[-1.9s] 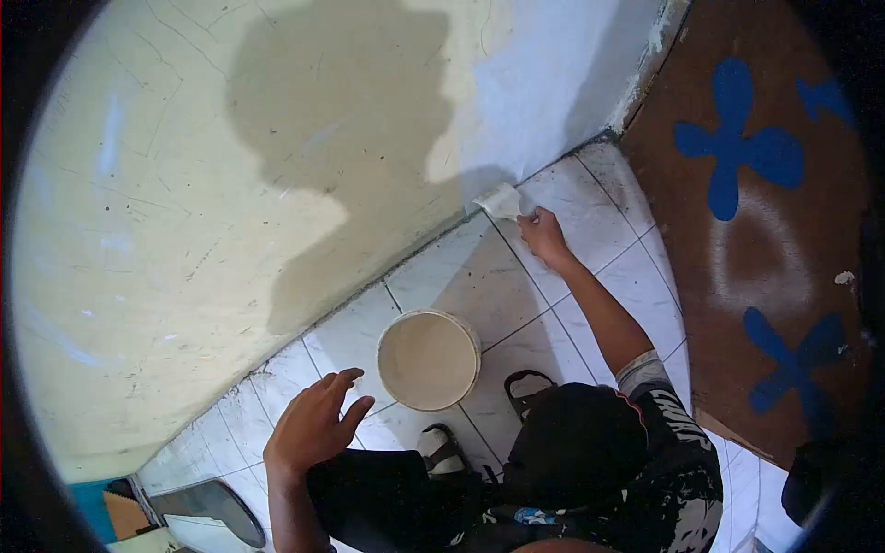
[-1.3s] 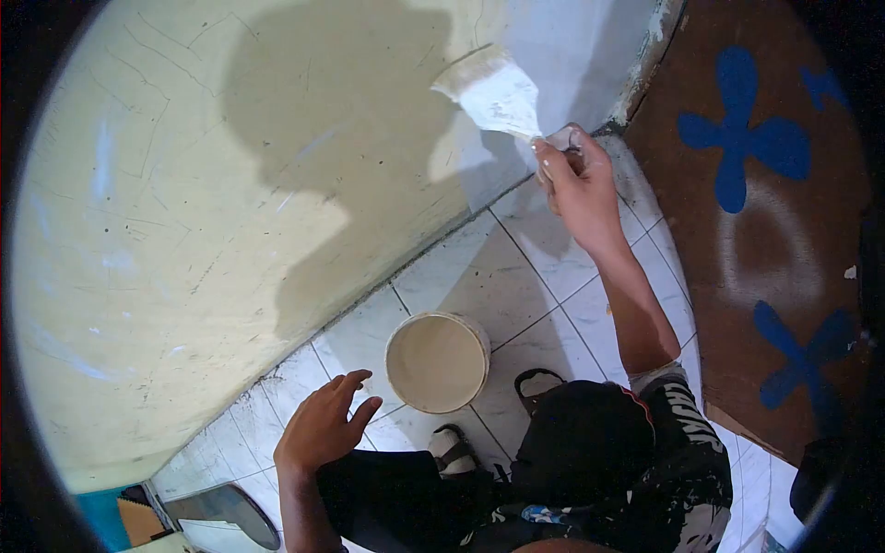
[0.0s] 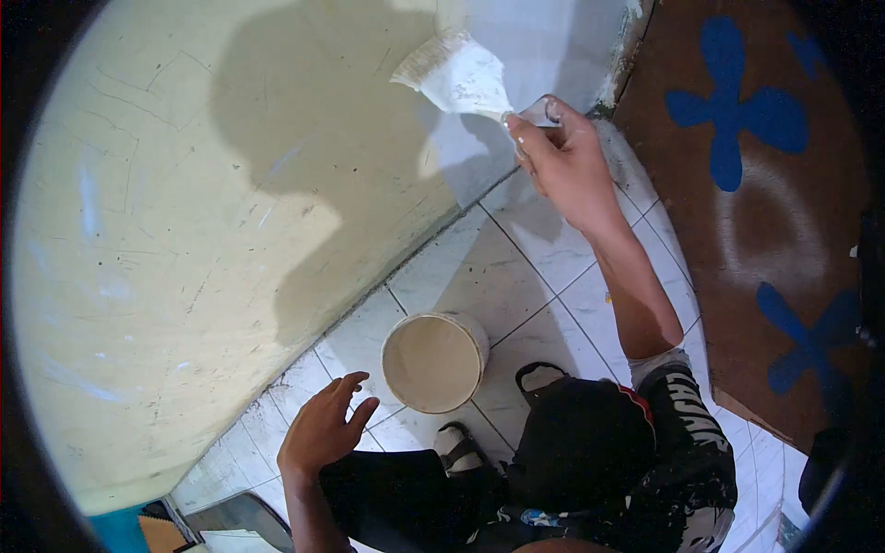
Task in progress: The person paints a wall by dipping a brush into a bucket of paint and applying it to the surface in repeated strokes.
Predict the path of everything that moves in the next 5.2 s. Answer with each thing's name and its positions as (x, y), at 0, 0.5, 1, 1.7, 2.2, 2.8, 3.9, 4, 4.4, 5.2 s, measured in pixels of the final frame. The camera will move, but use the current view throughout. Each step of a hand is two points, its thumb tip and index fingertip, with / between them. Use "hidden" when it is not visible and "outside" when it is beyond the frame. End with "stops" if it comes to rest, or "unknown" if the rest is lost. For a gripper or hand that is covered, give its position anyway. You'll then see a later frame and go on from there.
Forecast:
white paint brush: (467, 83) (497, 185) (524, 185) (549, 71) (532, 171) (501, 225) (404, 396) (405, 399) (414, 383) (401, 387)
white paint bucket: (433, 362) (433, 362) (433, 362) (433, 362) (433, 362) (433, 362) (419, 380) stops
left hand: (376, 402)/(364, 380) (374, 405)/(363, 380) (366, 415)/(355, 391) (372, 399)/(362, 377) (376, 400)/(365, 378) (367, 400)/(353, 389) (388, 408)/(389, 405) stops
right hand: (507, 123)/(516, 137) (517, 200)/(525, 209) (535, 193)/(544, 200) (585, 102)/(582, 112) (550, 184)/(552, 191) (536, 236)/(542, 240) (419, 404)/(414, 393) (416, 403)/(413, 394) (425, 391)/(421, 382) (417, 389)/(414, 378)

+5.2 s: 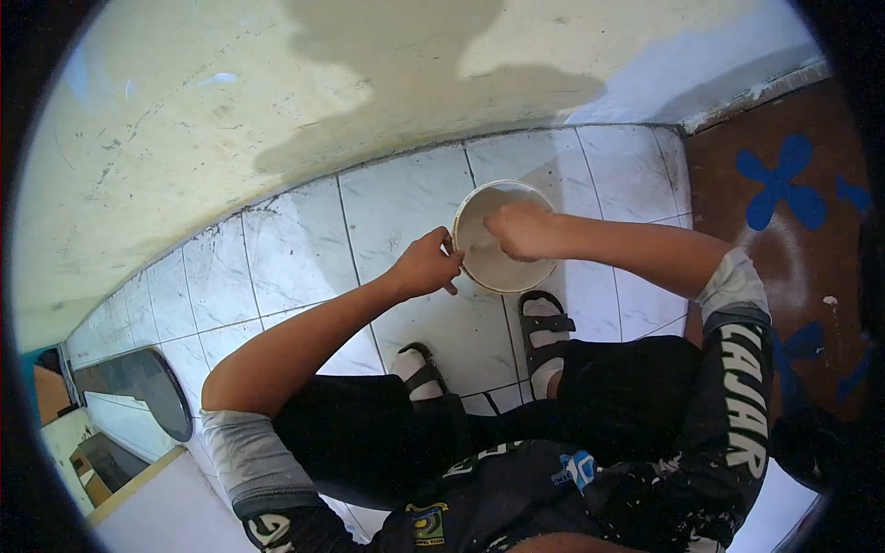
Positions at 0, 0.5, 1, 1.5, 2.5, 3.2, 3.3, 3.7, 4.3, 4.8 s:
white paint brush: (485, 235) (549, 231) (557, 250) (604, 144) (569, 143) (575, 147) (574, 146) (569, 137) (566, 139) (620, 104)
right hand: (510, 241)/(505, 231) (597, 225)/(600, 234) (592, 259)/(586, 276) (620, 171)/(614, 178) (578, 159)/(578, 165) (583, 164)/(583, 170) (581, 162)/(582, 168) (579, 153)/(578, 161) (574, 156)/(574, 163) (635, 123)/(633, 132)

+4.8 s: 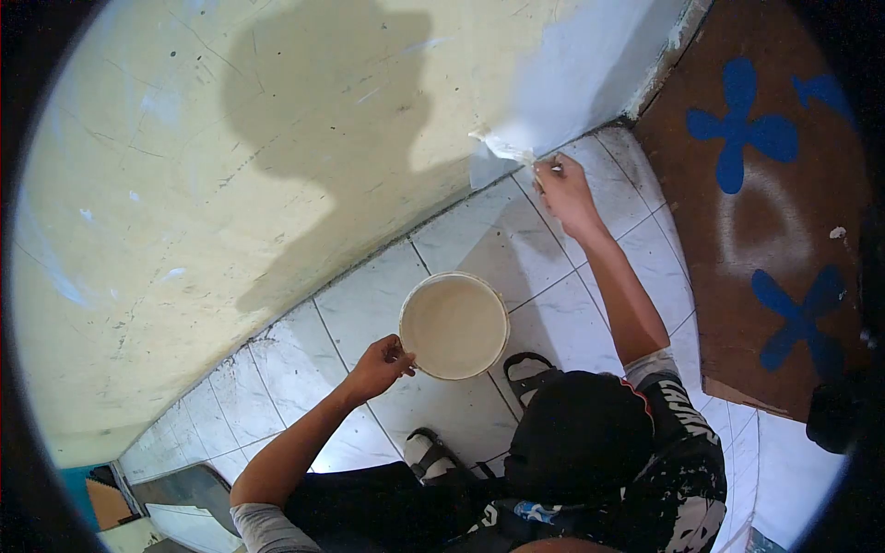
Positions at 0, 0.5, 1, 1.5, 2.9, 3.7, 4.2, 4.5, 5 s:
white paint brush: (512, 151) (500, 157) (500, 174) (528, 58) (519, 78) (531, 96) (504, 127) (501, 186) (516, 78)
right hand: (534, 163)/(538, 172) (514, 177)/(516, 183) (515, 188)/(519, 193) (559, 100)/(557, 112) (544, 109)/(546, 120) (559, 118)/(559, 127) (520, 154)/(518, 159) (514, 202)/(520, 207) (543, 114)/(544, 126)

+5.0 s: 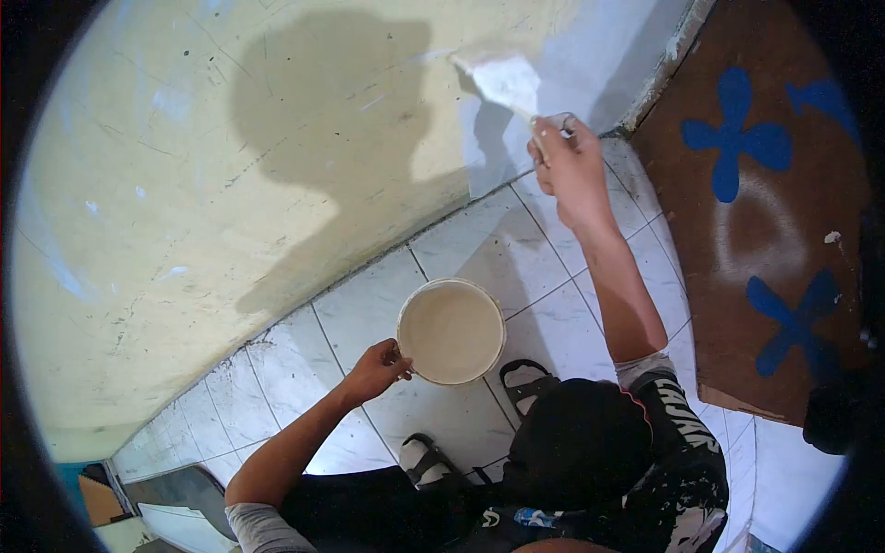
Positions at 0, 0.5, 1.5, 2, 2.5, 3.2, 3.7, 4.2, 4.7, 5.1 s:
white paint brush: (510, 87) (498, 189) (517, 106) (503, 211) (501, 180) (515, 91) (517, 185) (563, 8) (440, 327) (425, 321)
right hand: (536, 121)/(536, 133) (513, 204)/(516, 211) (540, 139)/(541, 148) (515, 223)/(521, 228) (517, 189)/(521, 194) (536, 130)/(537, 137) (535, 199)/(541, 205) (604, 31)/(608, 44) (469, 310)/(457, 305) (438, 330)/(431, 320)

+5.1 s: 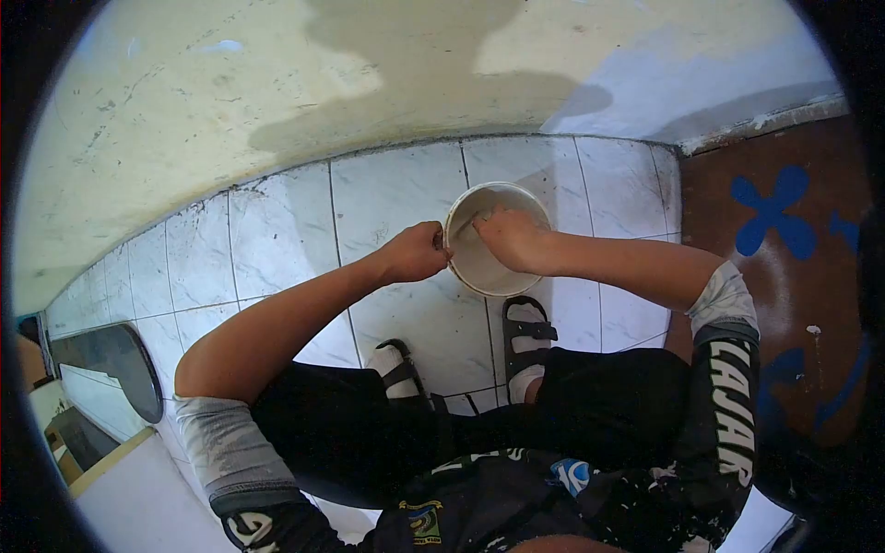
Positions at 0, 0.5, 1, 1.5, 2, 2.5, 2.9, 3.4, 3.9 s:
white paint brush: (478, 221) (486, 248) (479, 232) (500, 234) (548, 240) (632, 179) (741, 125) hidden hidden
left hand: (450, 250)/(439, 248) (451, 251)/(441, 250) (452, 251)/(442, 250) (449, 252)/(440, 248) (453, 252)/(444, 253) (456, 251)/(445, 253) (452, 254)/(445, 250) (450, 252)/(442, 251) (451, 302)/(435, 281)
right hand: (490, 236)/(484, 223) (511, 256)/(510, 250) (499, 242)/(495, 232) (526, 219)/(537, 215) (586, 245)/(579, 258) (659, 212)/(651, 223) (746, 169)/(743, 167) unknown

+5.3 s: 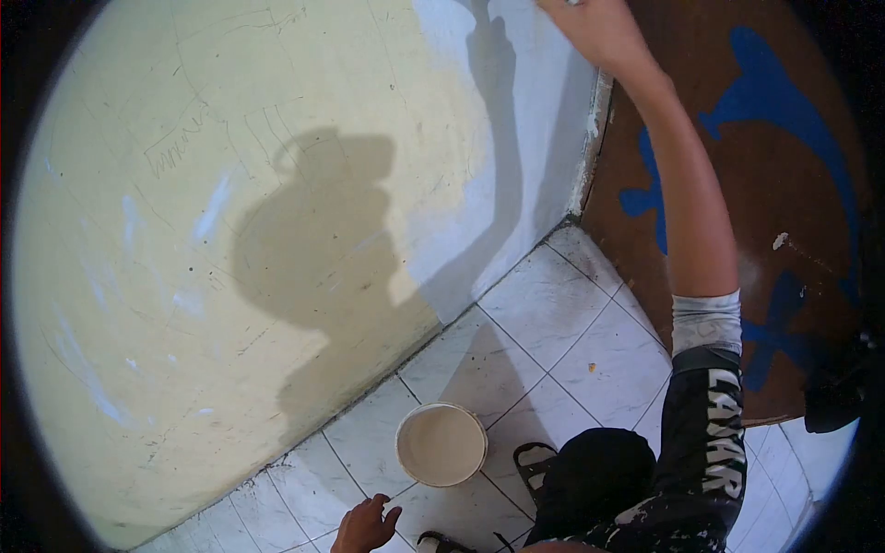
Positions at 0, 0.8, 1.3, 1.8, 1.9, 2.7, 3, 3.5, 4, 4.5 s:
white paint brush: hidden (514, 82) (510, 99) (568, 78) (561, 38) (562, 124) (531, 210) (512, 222) (495, 233) (503, 145)
right hand: outside (547, 87)/(551, 69) (534, 138)/(539, 116) (594, 85)/(593, 69) (588, 38)/(585, 22) (586, 148)/(589, 124) (552, 214)/(548, 194) (539, 20)/(544, 12) (517, 262)/(517, 242) (534, 149)/(537, 135)

